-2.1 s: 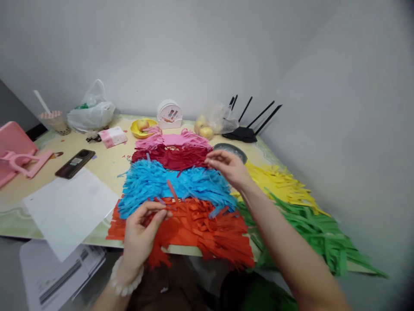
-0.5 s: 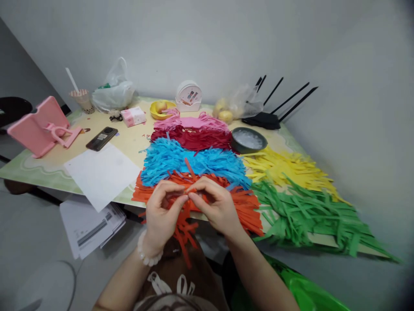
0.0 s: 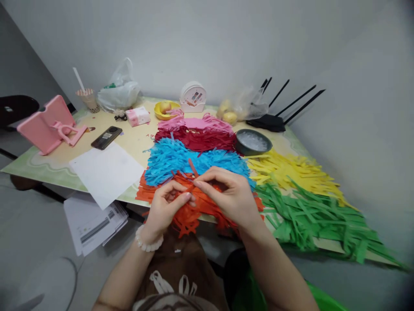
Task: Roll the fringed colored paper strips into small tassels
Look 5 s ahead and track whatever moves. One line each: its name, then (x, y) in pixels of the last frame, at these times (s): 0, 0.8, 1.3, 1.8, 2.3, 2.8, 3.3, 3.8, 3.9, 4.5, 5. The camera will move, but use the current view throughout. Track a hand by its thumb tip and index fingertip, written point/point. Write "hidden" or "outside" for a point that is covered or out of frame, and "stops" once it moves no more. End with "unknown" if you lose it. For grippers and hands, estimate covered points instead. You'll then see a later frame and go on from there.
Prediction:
orange fringed paper tassel: (187, 216) (111, 134) stops
blue fringed paper strip: hidden hidden hidden hidden hidden hidden (201, 159) (200, 152) (203, 150) (176, 132) (116, 113)
left hand: (194, 193)/(188, 195) (131, 131)/(130, 130) (195, 174)/(197, 171) (195, 166)/(193, 168) unknown
right hand: (195, 182)/(196, 189) (220, 170)/(216, 170) (212, 174)/(210, 170) (214, 167)/(211, 169) (214, 165)/(212, 169) (213, 164)/(211, 168) (211, 160)/(209, 157) (193, 170)/(190, 165) (193, 169)/(191, 162) (187, 157)/(190, 154) (210, 149)/(205, 151)

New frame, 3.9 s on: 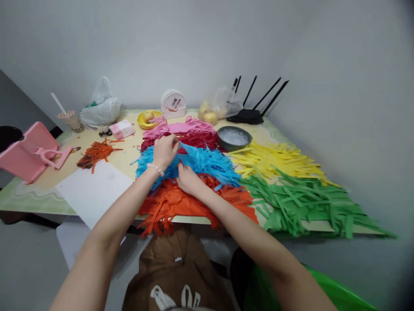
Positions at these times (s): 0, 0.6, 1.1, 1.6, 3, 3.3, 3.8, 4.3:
blue fringed paper strip: (185, 155) (158, 142) (95, 135) (161, 176) (184, 197) (184, 202) (181, 195) (181, 197)
left hand: (178, 144)/(179, 145) (136, 125)/(135, 126) (68, 109)/(72, 119) (153, 178)/(155, 180) (161, 213)/(177, 195) (177, 204)/(164, 211) (167, 197)/(164, 196) (165, 198)/(157, 203)
right hand: (180, 175)/(178, 168) (174, 164)/(177, 161) (192, 154)/(189, 156) (162, 184)/(159, 162) (234, 199)/(204, 209) (229, 206)/(199, 211) (198, 196)/(198, 196) (206, 202)/(204, 207)

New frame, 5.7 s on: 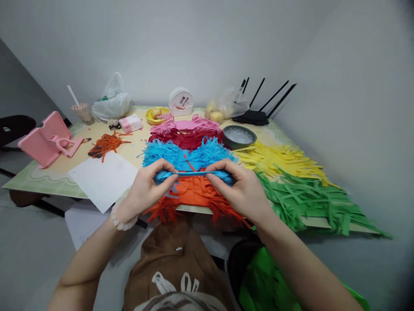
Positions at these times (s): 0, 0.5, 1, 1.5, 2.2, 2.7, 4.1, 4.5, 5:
blue fringed paper strip: (191, 175) (191, 176) (191, 189) (191, 191) (171, 167) (168, 188) (174, 209) (178, 210) (178, 206)
left hand: (179, 176)/(175, 176) (177, 182)/(181, 182) (184, 190)/(190, 190) (177, 182)/(188, 182) (162, 147)/(167, 149) (172, 161)/(174, 170) (184, 186)/(185, 187) (181, 187)/(182, 186) (186, 187)/(181, 183)
right hand: (207, 175)/(206, 175) (207, 180)/(204, 180) (209, 191)/(196, 199) (187, 188)/(186, 193) (217, 130)/(214, 134) (227, 132)/(229, 130) (184, 186)/(187, 183) (181, 187)/(184, 185) (182, 181)/(182, 184)

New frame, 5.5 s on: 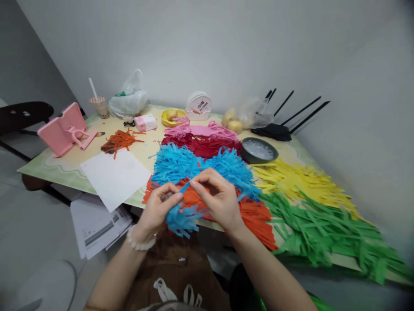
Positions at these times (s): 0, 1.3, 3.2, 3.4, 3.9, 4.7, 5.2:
blue fringed paper strip: (182, 214) (117, 143) stops
dark red fringed paper strip: hidden (209, 144) hidden (149, 92) (212, 176) (213, 197) (215, 191)
left hand: (176, 191)/(171, 198) (203, 152)/(202, 151) unknown
right hand: (196, 182)/(194, 185) (219, 142)/(217, 141) (209, 135)/(209, 137) (212, 132)/(209, 131) (233, 182)/(211, 172) (262, 204)/(230, 209) (231, 199)/(230, 192)

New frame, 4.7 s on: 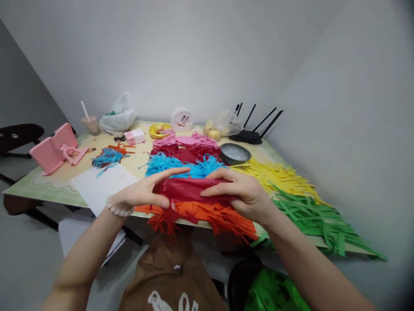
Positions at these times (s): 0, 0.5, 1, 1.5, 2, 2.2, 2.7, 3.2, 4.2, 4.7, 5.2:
dark red fringed paper strip: (188, 189) (191, 186) (192, 186) (191, 184) (188, 184) (187, 186) (188, 186) (186, 193) (182, 193) (175, 171) (169, 179)
left hand: (177, 206)/(189, 180) (182, 189)/(173, 196) (174, 187)/(176, 195) (178, 185)/(174, 186) (174, 185)/(174, 189) (176, 184)/(172, 185) (176, 185)/(180, 184) (173, 194)/(177, 198) (179, 186)/(188, 185) (157, 156)/(161, 159) (164, 164)/(162, 167)
right hand: (226, 191)/(201, 197) (203, 190)/(203, 186) (212, 187)/(210, 192) (206, 185)/(203, 182) (206, 188)/(199, 189) (204, 188)/(199, 189) (202, 188)/(198, 185) (203, 195)/(197, 197) (187, 190)/(184, 193) (218, 143)/(214, 145) (225, 145)/(227, 144)

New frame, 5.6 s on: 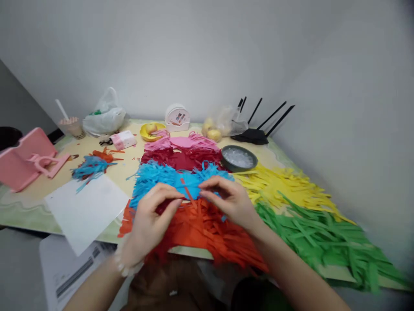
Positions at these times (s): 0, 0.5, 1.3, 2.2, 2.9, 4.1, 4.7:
dark red fringed paper strip: (165, 216) (172, 240) (177, 254) (169, 251) (154, 249) (91, 171) (91, 171)
left hand: (179, 201)/(183, 202) (174, 241)/(179, 243) (167, 246)/(166, 240) (165, 249)/(158, 248) (130, 246)/(129, 252) (176, 138)/(178, 140) (185, 148)/(185, 146)
right hand: (199, 190)/(198, 189) (181, 239)/(177, 238) (171, 245)/(171, 244) (167, 247)/(162, 248) (152, 238)/(147, 240) (187, 157)/(186, 159) (190, 147)/(191, 145)

